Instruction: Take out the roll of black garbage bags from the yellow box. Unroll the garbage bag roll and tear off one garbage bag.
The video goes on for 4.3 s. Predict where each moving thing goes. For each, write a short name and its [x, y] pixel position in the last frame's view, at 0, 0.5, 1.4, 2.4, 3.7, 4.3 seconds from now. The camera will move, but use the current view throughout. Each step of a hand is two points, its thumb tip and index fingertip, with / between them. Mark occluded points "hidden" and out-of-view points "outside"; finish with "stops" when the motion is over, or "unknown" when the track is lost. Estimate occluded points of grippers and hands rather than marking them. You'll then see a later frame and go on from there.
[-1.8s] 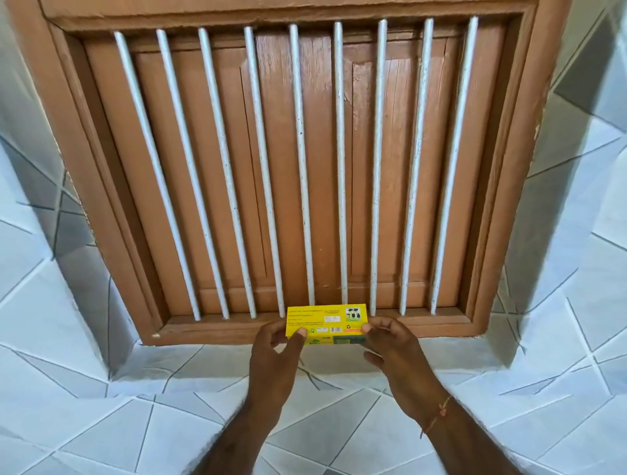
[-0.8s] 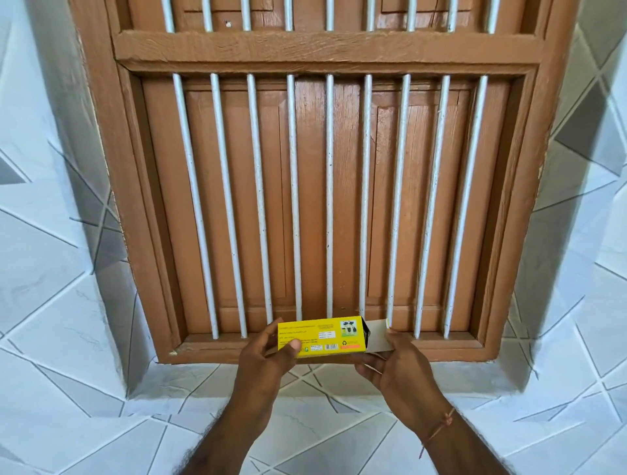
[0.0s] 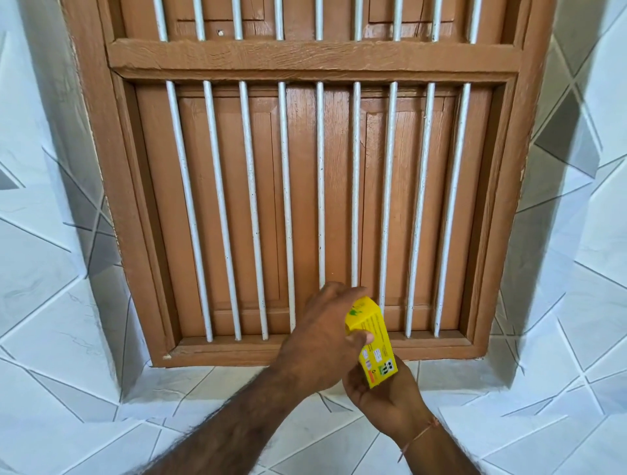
yellow cardboard box: [372, 343] [322, 310] [297, 368] [288, 370] stops
roll of black garbage bags: hidden [385, 370] [382, 385] [319, 389] outside outside
left hand: [371, 326]/[367, 279] [308, 297]/[299, 270] [287, 343]/[281, 338] [316, 393]/[320, 391] outside outside
right hand: [372, 346]/[357, 345] [389, 374]/[382, 370] [396, 377]/[396, 373] [317, 392]/[298, 396] outside outside

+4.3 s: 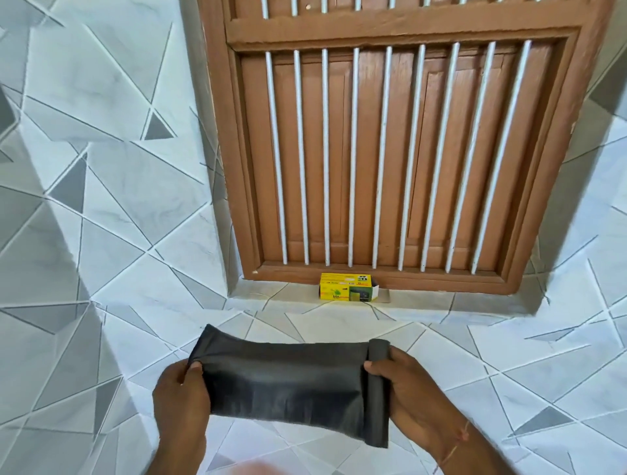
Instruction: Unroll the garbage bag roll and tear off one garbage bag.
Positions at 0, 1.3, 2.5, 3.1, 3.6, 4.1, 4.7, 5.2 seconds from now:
roll of black garbage bags: [378, 393] [431, 397] [478, 393] [439, 390] [450, 387] [440, 372] [437, 385] [431, 401]
single black garbage bag: [284, 382] [340, 399] [342, 395] [398, 439] [380, 408] [354, 396] [371, 424] [379, 439]
left hand: [191, 360]/[197, 360] [335, 344]/[327, 354] [309, 344]/[302, 359] [411, 380]/[408, 361] [367, 358]/[355, 370] [336, 365]/[317, 372] [378, 358]/[378, 374] [386, 356]/[389, 375]
right hand: [365, 369]/[354, 355] [404, 383]/[397, 369] [458, 367]/[457, 359] [401, 362]/[389, 357] [418, 365]/[412, 358] [416, 356]/[405, 344] [405, 336]/[396, 346] [395, 341]/[396, 359]

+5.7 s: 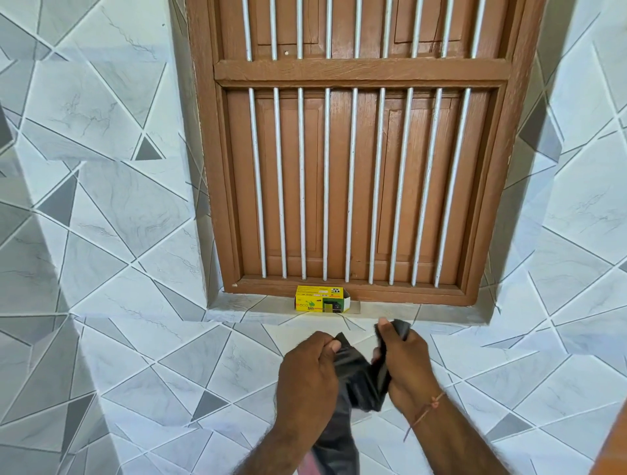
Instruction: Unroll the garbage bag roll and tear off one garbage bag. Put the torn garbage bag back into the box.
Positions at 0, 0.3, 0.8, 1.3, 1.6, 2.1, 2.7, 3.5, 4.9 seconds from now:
yellow cardboard box: [320, 300] [320, 300] [320, 300] [320, 300] [320, 300] [309, 288] [352, 298] [334, 268] [338, 277]
roll of black garbage bags: [384, 360] [430, 353] [389, 350] [387, 371] [410, 348] [420, 315] [391, 260] hidden hidden
single black garbage bag: [342, 416] [292, 404] [286, 435] [258, 423] [296, 395] [344, 356] [332, 333] [312, 302] [314, 310]
left hand: [331, 337]/[335, 357] [275, 338]/[283, 356] [283, 379]/[281, 399] [262, 363]/[283, 366] [334, 339]/[332, 330] [338, 302]/[348, 292] [363, 306]/[364, 276] [343, 277]/[332, 237] [343, 275]/[336, 240]
right hand: [379, 319]/[380, 334] [436, 309]/[436, 322] [396, 330]/[397, 318] [403, 341]/[399, 336] [428, 317]/[417, 315] [432, 288]/[427, 289] [415, 244]/[411, 241] [354, 258]/[365, 245] [332, 272]/[332, 268]

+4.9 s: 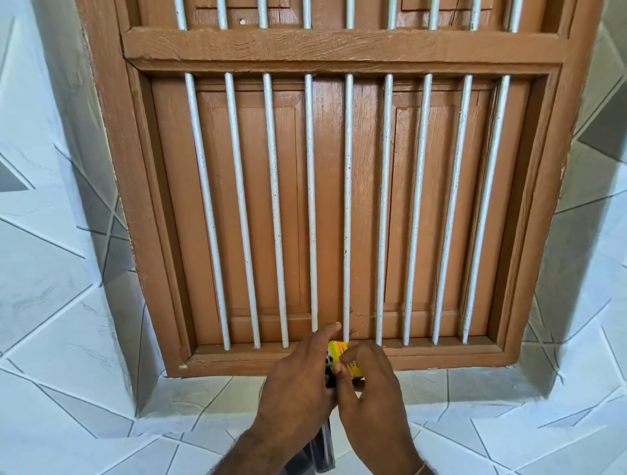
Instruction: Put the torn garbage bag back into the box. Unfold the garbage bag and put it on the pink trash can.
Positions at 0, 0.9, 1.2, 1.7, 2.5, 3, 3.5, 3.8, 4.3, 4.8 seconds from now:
yellow cardboard box: [342, 358] [371, 374] stops
single black garbage bag: [315, 453] [263, 426] [279, 418] outside hidden hidden hidden hidden hidden hidden
left hand: [356, 372]/[339, 311] [242, 320]/[247, 319] [236, 305]/[242, 311] [129, 305]/[146, 310] unknown
right hand: [336, 365]/[337, 362] [331, 389]/[350, 365] [256, 465]/[264, 443] outside unknown

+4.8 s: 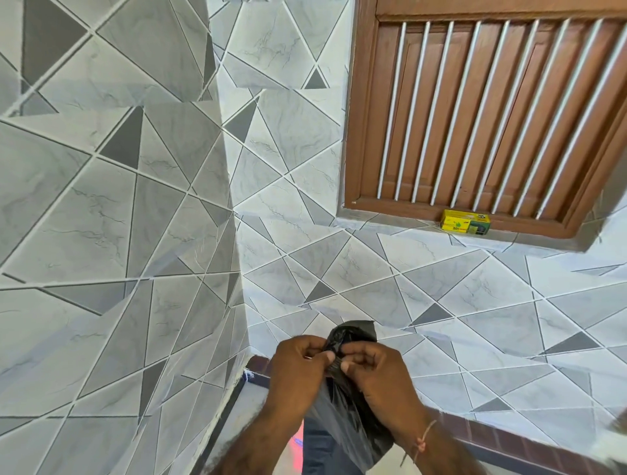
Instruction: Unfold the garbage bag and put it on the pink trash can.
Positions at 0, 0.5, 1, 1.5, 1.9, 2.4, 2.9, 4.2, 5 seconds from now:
single black garbage bag: [342, 416] [342, 430] [365, 429] [343, 396] [354, 368] [346, 394] [361, 400] [344, 317] [346, 360]
left hand: [331, 350]/[336, 345] [329, 371]/[344, 356] [360, 382]/[348, 370] [302, 344]/[308, 354] [286, 325]/[289, 302] [318, 327]/[327, 299] [305, 365]/[314, 348] [251, 299]/[260, 275] [271, 344]/[255, 315]
right hand: [343, 364]/[338, 352] [352, 364]/[347, 368] [345, 360]/[341, 375] [423, 357]/[421, 345] [435, 392]/[436, 373] [370, 332]/[362, 328] [393, 355]/[379, 347] [448, 298]/[438, 275] [417, 349]/[425, 338]

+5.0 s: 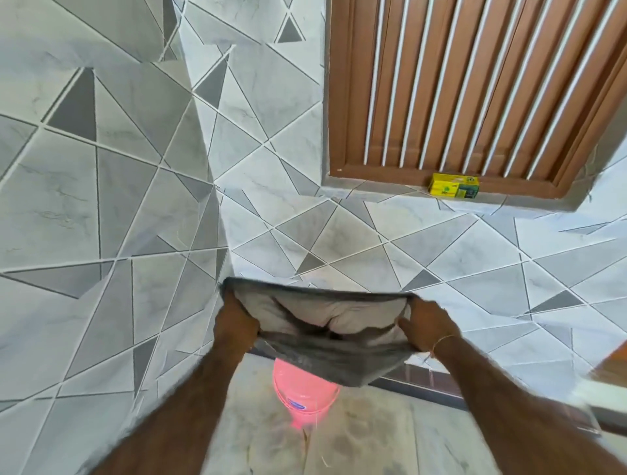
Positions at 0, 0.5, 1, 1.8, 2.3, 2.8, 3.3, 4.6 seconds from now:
single black garbage bag: [328, 330] [346, 415] [315, 339] [244, 302] [234, 312] [278, 318] [301, 320] [306, 372]
left hand: [252, 318]/[235, 290] [271, 386]/[262, 371] [221, 318]/[217, 321] [186, 310]/[181, 306] [199, 305]/[185, 300] [243, 317]/[239, 310] [293, 315]/[286, 305] [283, 375]/[277, 356]
right hand: [399, 316]/[408, 305] [422, 387]/[417, 370] [380, 310]/[380, 306] [308, 300]/[312, 291] [275, 309]/[275, 299] [314, 317]/[314, 314] [326, 332]/[327, 328] [324, 381]/[344, 377]

